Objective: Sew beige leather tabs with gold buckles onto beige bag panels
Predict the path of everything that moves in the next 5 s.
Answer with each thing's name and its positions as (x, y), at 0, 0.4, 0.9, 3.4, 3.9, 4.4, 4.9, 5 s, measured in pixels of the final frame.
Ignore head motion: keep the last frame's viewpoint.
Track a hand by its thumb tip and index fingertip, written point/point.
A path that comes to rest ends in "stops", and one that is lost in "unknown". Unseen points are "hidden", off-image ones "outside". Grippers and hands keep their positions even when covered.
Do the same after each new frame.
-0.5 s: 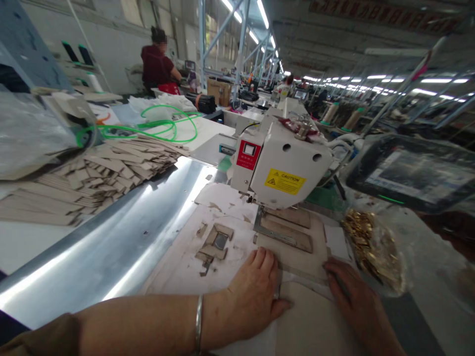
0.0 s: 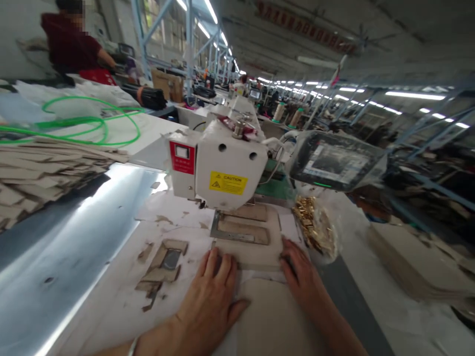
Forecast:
beige bag panel: (251, 243) (252, 243) (250, 241) (260, 237) stops
beige leather tab: hidden hidden hidden (129, 227) (246, 232) (240, 231) (241, 233) (243, 234)
gold buckle: hidden hidden hidden (279, 240) (273, 236) (261, 232) hidden hidden
left hand: (245, 299)/(236, 261) (242, 301)/(236, 263) (242, 303)/(236, 264) (155, 233)/(162, 230) (251, 240)/(259, 239) (250, 239)/(256, 235) (259, 246)/(266, 230) (264, 250)/(270, 231)
right hand: (285, 261)/(281, 261) (276, 225)/(279, 213) (275, 228)/(275, 215) (283, 232)/(279, 229) (274, 245)/(269, 231) (270, 242)/(259, 231) (269, 248)/(259, 238) (268, 243)/(262, 242)

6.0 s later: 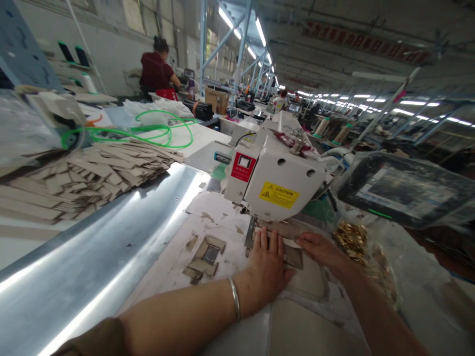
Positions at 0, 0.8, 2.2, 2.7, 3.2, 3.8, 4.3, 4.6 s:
left hand: (294, 270)/(282, 237) (280, 260)/(274, 237) (283, 262)/(271, 238) (283, 261)/(271, 240) (284, 260)/(271, 243) (283, 261)/(271, 244) (284, 261)/(271, 243) (282, 260)/(278, 240)
right hand: (295, 240)/(299, 247) (297, 245)/(309, 253) (301, 243)/(311, 243) (301, 244)/(312, 247) (304, 247)/(309, 249) (305, 246)/(308, 244) (302, 249)/(307, 247) (300, 248)/(307, 248)

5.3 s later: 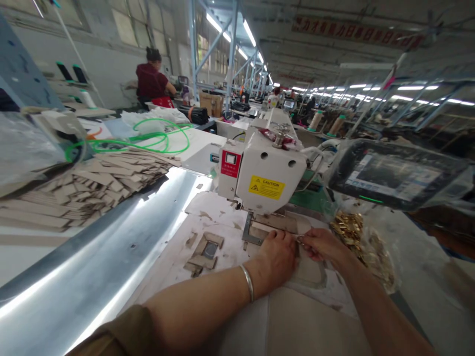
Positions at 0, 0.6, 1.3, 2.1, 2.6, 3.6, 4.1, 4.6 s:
beige bag panel: (295, 249) (295, 249) (295, 249) (295, 249) (295, 249) (284, 251) hidden hidden
beige bag panel: (312, 325) (312, 325) (312, 325) (312, 325) (312, 325) outside outside outside
beige leather tab: (273, 231) (276, 231) (266, 228) (239, 216) (259, 222) (277, 231) hidden hidden
gold buckle: (300, 240) (300, 239) (289, 236) (260, 224) (283, 230) (303, 241) hidden hidden
left hand: (298, 260)/(290, 246) (264, 246)/(265, 235) (254, 244)/(252, 234) (227, 231)/(223, 225) (243, 238)/(243, 229) (295, 327)/(287, 296) (293, 326)/(288, 283) (298, 317)/(290, 305)
right hand: (298, 240)/(304, 241) (300, 237)/(303, 243) (289, 235)/(291, 239) (259, 223)/(259, 225) (279, 227)/(281, 229) (301, 236)/(302, 238) unknown

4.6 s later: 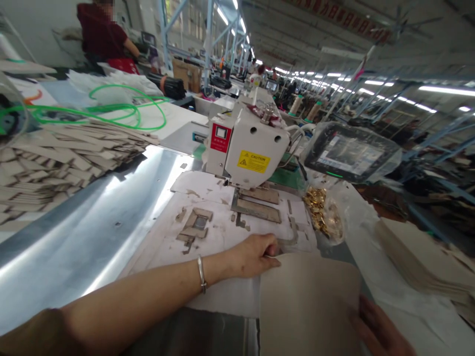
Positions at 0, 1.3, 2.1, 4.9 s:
beige bag panel: (312, 306) (265, 215) (264, 215) hidden
left hand: (276, 263)/(270, 256) (258, 262)/(254, 235) (259, 257)/(259, 232) outside

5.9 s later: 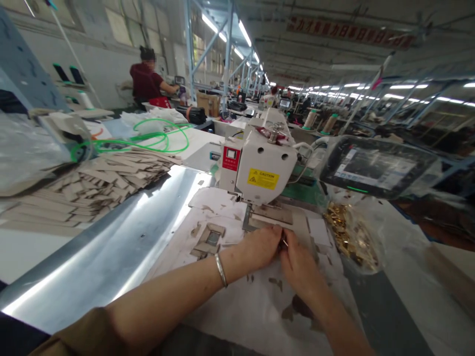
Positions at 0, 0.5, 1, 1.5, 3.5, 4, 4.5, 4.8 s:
beige leather tab: (263, 228) (282, 228) (281, 224) (278, 224) (279, 223) (280, 223) (273, 222) (275, 223)
gold buckle: (284, 239) hidden hidden hidden (298, 226) stops
left hand: (275, 243)/(278, 238) (285, 253)/(284, 226) (283, 243)/(281, 221) (281, 238)/(280, 223) (280, 238)/(280, 223) (280, 238)/(280, 222) (297, 246)/(293, 234) (265, 239)/(261, 226)
right hand: (285, 249)/(278, 233) (295, 226)/(297, 234) unknown

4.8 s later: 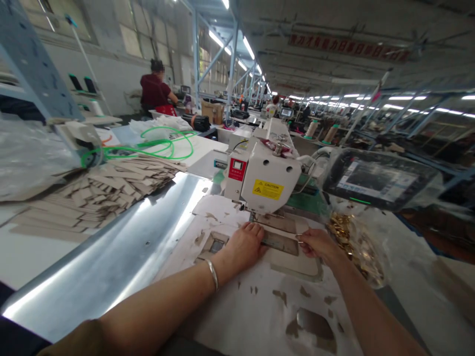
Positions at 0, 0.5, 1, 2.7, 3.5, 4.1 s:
beige bag panel: (286, 245) (286, 245) (286, 245) (286, 245) (293, 239) (377, 310)
beige leather tab: (278, 232) (279, 232) (263, 227) (278, 229) (291, 228) (356, 295)
gold buckle: (300, 239) (301, 240) (283, 234) (300, 237) (320, 231) (407, 315)
left hand: (268, 249)/(264, 235) (264, 245)/(261, 237) (249, 240)/(246, 234) (255, 253)/(260, 240) (245, 273)/(247, 267) (246, 267)/(251, 262)
right hand: (296, 239)/(301, 239) (298, 237)/(302, 241) (283, 232)/(286, 237) (296, 233)/(300, 236) (315, 232)/(318, 234) (406, 317)/(415, 319)

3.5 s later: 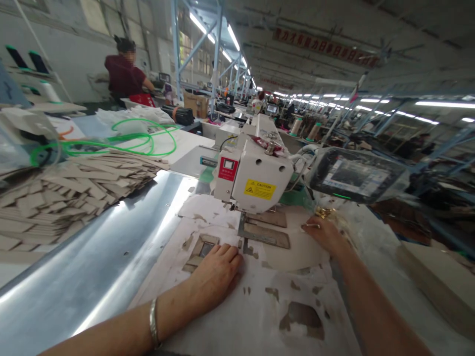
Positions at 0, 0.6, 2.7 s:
beige bag panel: (286, 239) (359, 300) hidden
beige leather tab: (281, 224) (340, 284) hidden
gold buckle: (307, 226) (382, 297) hidden
right hand: (302, 228)/(306, 229) (382, 299)/(388, 299) outside

